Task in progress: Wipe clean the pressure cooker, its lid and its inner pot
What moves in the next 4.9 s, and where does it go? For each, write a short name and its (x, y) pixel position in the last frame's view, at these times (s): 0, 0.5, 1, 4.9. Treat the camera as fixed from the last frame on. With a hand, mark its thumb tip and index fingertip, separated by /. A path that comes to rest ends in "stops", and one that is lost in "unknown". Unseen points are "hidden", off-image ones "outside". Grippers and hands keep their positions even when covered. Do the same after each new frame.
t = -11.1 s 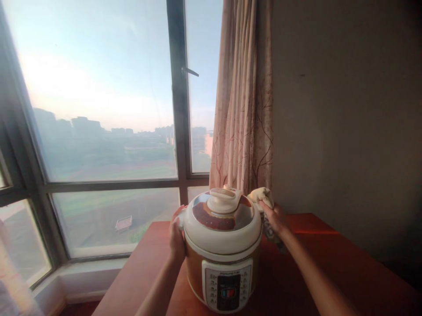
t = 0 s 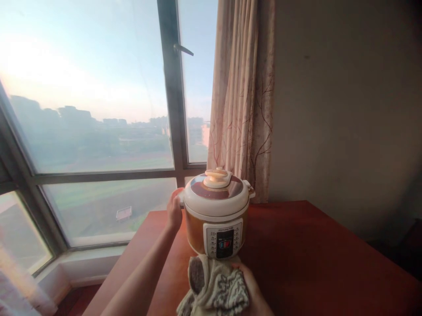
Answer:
beige patterned cloth: (212, 288) (236, 284) (254, 239) (239, 256)
right hand: (234, 262)/(230, 268) (252, 258)/(250, 262) (254, 234)/(252, 224) (249, 272)/(244, 242)

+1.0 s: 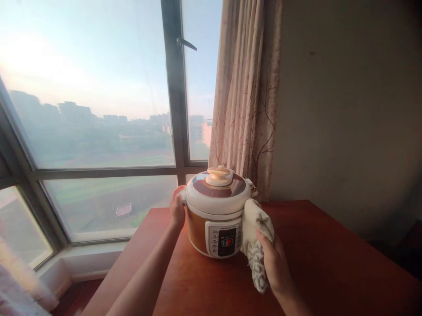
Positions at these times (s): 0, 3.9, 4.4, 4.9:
beige patterned cloth: (256, 237) (240, 254) (232, 209) (217, 228)
right hand: (256, 232)/(254, 222) (250, 270)/(245, 240) (229, 236)/(217, 211) (207, 261)/(192, 245)

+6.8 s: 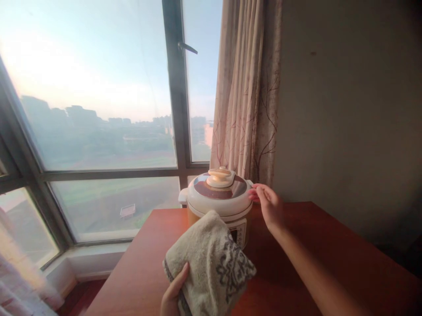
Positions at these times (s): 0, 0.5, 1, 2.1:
beige patterned cloth: (208, 263) (163, 254) (193, 232) (186, 214)
left hand: (183, 260)/(197, 255) (172, 255)/(169, 252) (213, 247)/(204, 230) (206, 234)/(191, 214)
right hand: (257, 186)/(250, 187) (248, 178)/(246, 188) (256, 184)/(252, 195) (257, 185)/(252, 194)

